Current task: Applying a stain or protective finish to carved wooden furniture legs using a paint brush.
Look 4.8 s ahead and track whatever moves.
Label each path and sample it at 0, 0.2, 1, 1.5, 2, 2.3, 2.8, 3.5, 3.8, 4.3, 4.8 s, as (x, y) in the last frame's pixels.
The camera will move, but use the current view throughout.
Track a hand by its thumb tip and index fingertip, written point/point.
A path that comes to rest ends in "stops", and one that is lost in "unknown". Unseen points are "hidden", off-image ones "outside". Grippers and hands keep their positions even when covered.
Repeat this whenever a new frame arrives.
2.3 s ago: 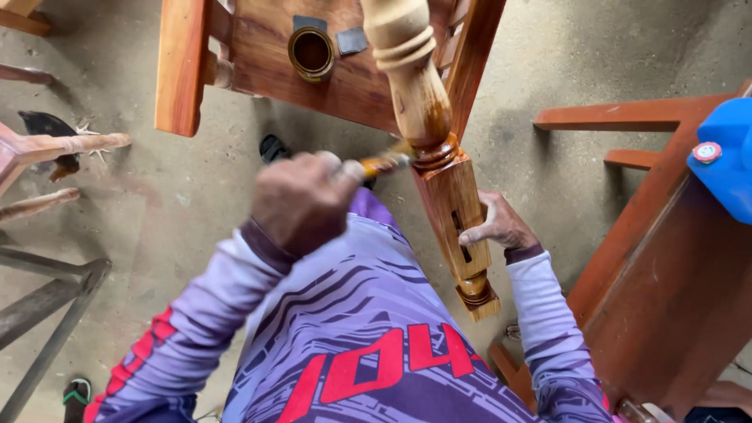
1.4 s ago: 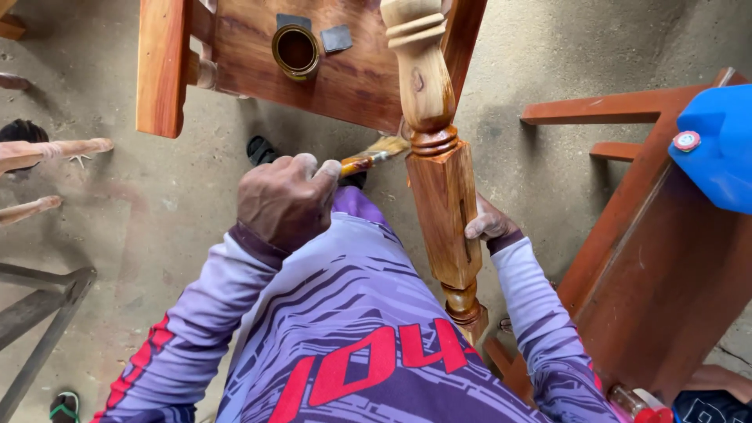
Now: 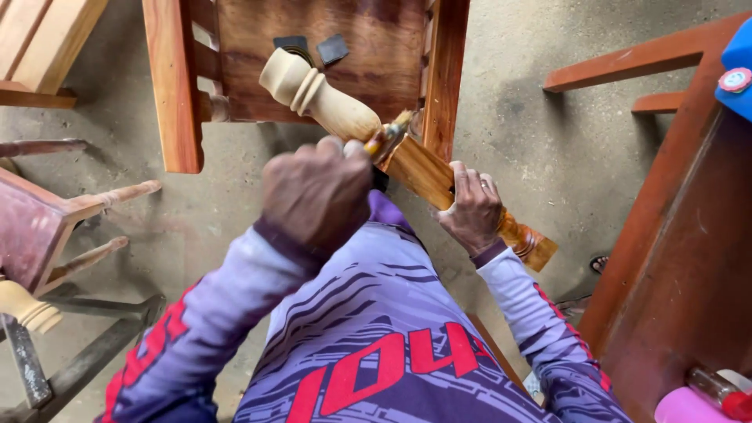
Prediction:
carved wooden furniture leg: (417, 169) (419, 166) (453, 167) (473, 169) (470, 171) (463, 161) (464, 161) (465, 164) (459, 162) (434, 173) (390, 206)
paint brush with orange handle: (378, 143) (378, 140) (374, 124) (372, 116) (389, 163) (384, 156) (363, 125) (343, 122) (328, 116) (233, 96) (215, 87)
left hand: (352, 163)/(345, 176) (371, 143)/(357, 160) unknown
right hand: (431, 201)/(455, 161) (451, 189)/(457, 154) (487, 172)/(491, 152) (507, 172)/(505, 153) (498, 173)/(503, 150) (497, 165)/(506, 136) (498, 164)/(503, 142) (500, 166)/(505, 146) (489, 161)/(492, 143) (459, 171)/(459, 146) (412, 228)/(420, 187)

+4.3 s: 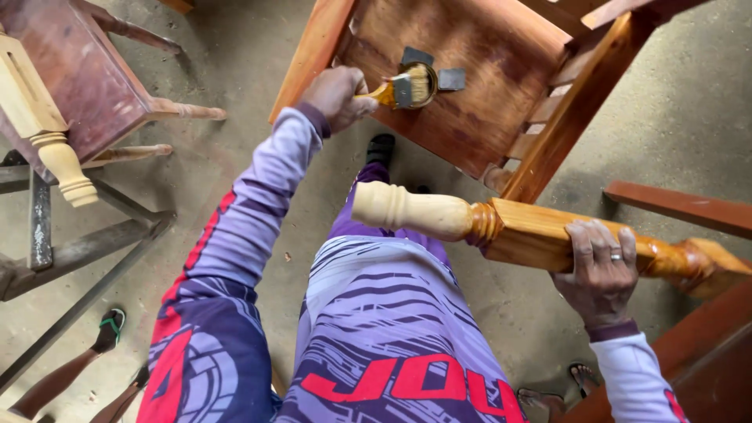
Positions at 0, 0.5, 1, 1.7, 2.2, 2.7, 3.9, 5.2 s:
carved wooden furniture leg: (535, 237) (485, 249) (432, 280) (434, 282) (446, 285) (443, 288) (461, 280) (462, 270)
paint brush with orange handle: (388, 93) (359, 70) hidden hidden (350, 79) hidden (344, 72) (346, 76)
left hand: (375, 108)/(357, 106) (344, 74)/(342, 76) (355, 84)/(351, 87) (349, 87)/(347, 90) (346, 81)/(340, 82) (353, 78)/(350, 81) (330, 84)/(335, 79) (334, 85)/(334, 87)
right hand: (557, 245)/(573, 227) (499, 277)/(525, 247) (426, 302)/(470, 281) (424, 302)/(472, 295) (452, 311)/(487, 287) (444, 308)/(483, 297) (458, 299)/(497, 293) (450, 286)/(498, 269)

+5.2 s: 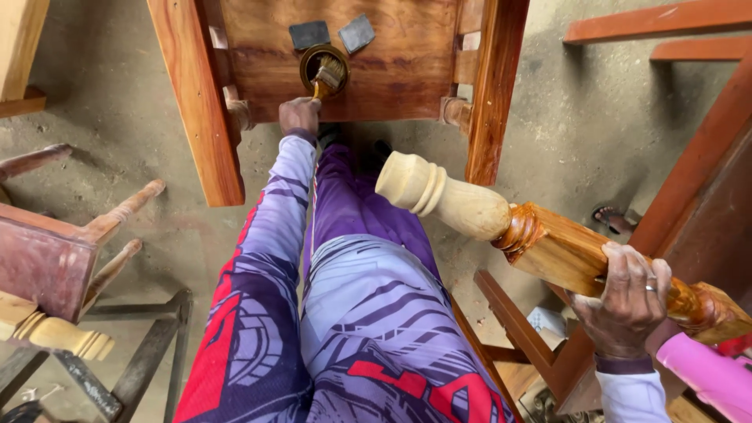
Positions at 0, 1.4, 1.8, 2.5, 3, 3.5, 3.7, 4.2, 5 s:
carved wooden furniture leg: (570, 254) (576, 189) (552, 196) (510, 200) (516, 225) (513, 222) (516, 209) (513, 210) (532, 231)
paint brush with orange handle: (321, 86) (394, 237) (444, 205) (461, 200) (464, 205) (478, 205) (479, 198) (482, 183) (559, 271)
left hand: (315, 102)/(316, 103) (386, 237)/(380, 227) (431, 234)/(416, 227) (439, 216)/(428, 210) (446, 216)/(430, 215) (464, 215)/(445, 212) (467, 176)/(451, 177) (468, 184)/(442, 192) (520, 272)/(530, 258)
right hand: (563, 268)/(610, 245) (624, 196)/(626, 180) (584, 214)/(605, 189) (512, 250)/(534, 199) (528, 273)/(517, 223) (523, 277)/(521, 224) (516, 263)/(546, 210) (513, 259)/(544, 208) (560, 288)/(503, 231)

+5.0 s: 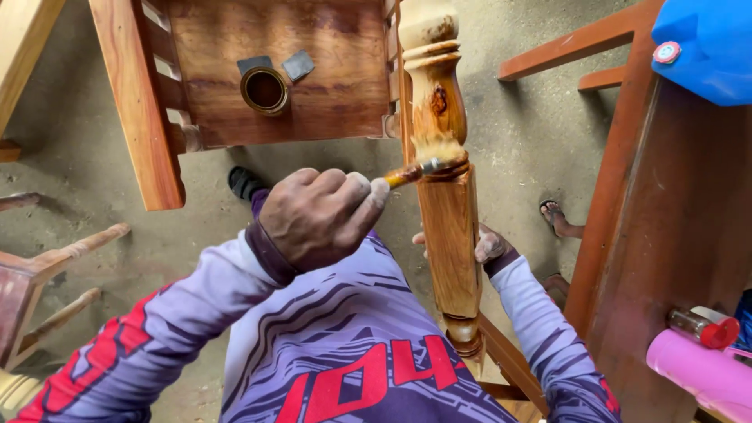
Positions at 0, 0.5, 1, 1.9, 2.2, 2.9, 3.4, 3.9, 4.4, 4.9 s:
carved wooden furniture leg: (448, 211) (441, 216) (446, 224) (476, 239) (489, 234) (490, 257) (489, 229) (440, 217) (433, 224) (427, 222)
paint brush with orange handle: (399, 176) (415, 165) (359, 94) (384, 192) (392, 207) (400, 215) (338, 137) (315, 146) (285, 128) (270, 128)
left hand: (367, 180)/(370, 164) (376, 159)/(362, 160) (333, 109)/(311, 107) (337, 206)/(347, 184) (348, 214)/(364, 193) (345, 221)/(363, 200) (309, 161)/(307, 140) (258, 157)/(264, 140) (256, 158)/(243, 145) (245, 165)/(236, 150)
right hand: (479, 260)/(427, 220) (475, 262)/(425, 229) (481, 268)/(422, 239) (464, 239)/(431, 257) (468, 238)/(439, 257) (479, 240)/(439, 252) (488, 239)/(442, 256) (467, 238)/(419, 242) (481, 243)/(427, 236) (473, 248)/(416, 251)

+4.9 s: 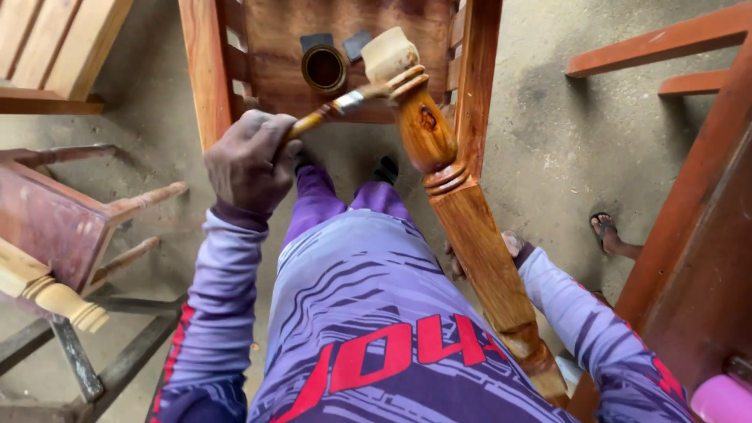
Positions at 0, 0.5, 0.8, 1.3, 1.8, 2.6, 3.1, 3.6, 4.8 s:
carved wooden furniture leg: (465, 223) (460, 237) (459, 213) (490, 194) (515, 186) (526, 172) (517, 175) (523, 176) (538, 170)
paint brush with orange handle: (325, 113) (332, 151) (315, 155) (395, 136) (402, 117) (459, 132) (454, 126) (442, 128) (403, 125)
left hand: (298, 147)/(291, 131) (314, 172)/(307, 155) (290, 183)/(294, 171) (380, 149)/(368, 144) (403, 95)/(389, 80) (447, 112)/(440, 103) (458, 127)/(434, 116) (426, 122)/(405, 128) (396, 115)/(391, 97)
right hand: (511, 256)/(449, 251) (505, 265)/(450, 255) (486, 264)/(461, 229) (509, 218)/(522, 182) (546, 198)/(543, 173) (557, 188)/(551, 164) (552, 190)/(548, 162) (556, 190)/(552, 156) (582, 177)/(569, 158)

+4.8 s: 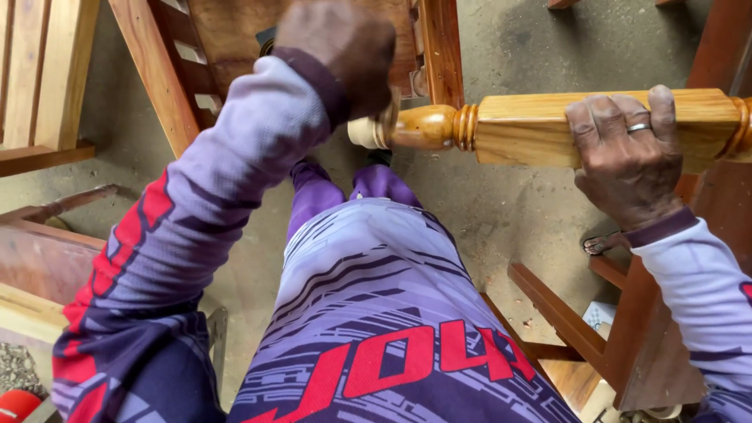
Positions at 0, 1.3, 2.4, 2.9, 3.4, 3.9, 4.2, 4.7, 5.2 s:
carved wooden furniture leg: (546, 129) (558, 137) (486, 189) (465, 195) (455, 190) (447, 202) (452, 201) (459, 186) (455, 187)
paint brush with orange handle: (385, 115) (341, 123) (304, 150) (308, 148) (281, 85) (282, 83) (282, 82) (283, 81) (278, 76)
left hand: (375, 106)/(366, 87) (326, 87)/(305, 96) (299, 172)/(291, 176) (298, 170)/(294, 166) (267, 83)/(262, 89) (291, 83)/(290, 82) (289, 88)/(288, 88) (283, 95)/(279, 98) (279, 94)/(277, 94)
right hand: (599, 126)/(580, 109) (602, 156)/(595, 114) (504, 233)/(521, 173) (482, 237)/(487, 190) (459, 234)/(493, 184) (446, 244)/(482, 198) (452, 243)/(489, 197) (459, 230)/(497, 185) (457, 231)/(494, 183)

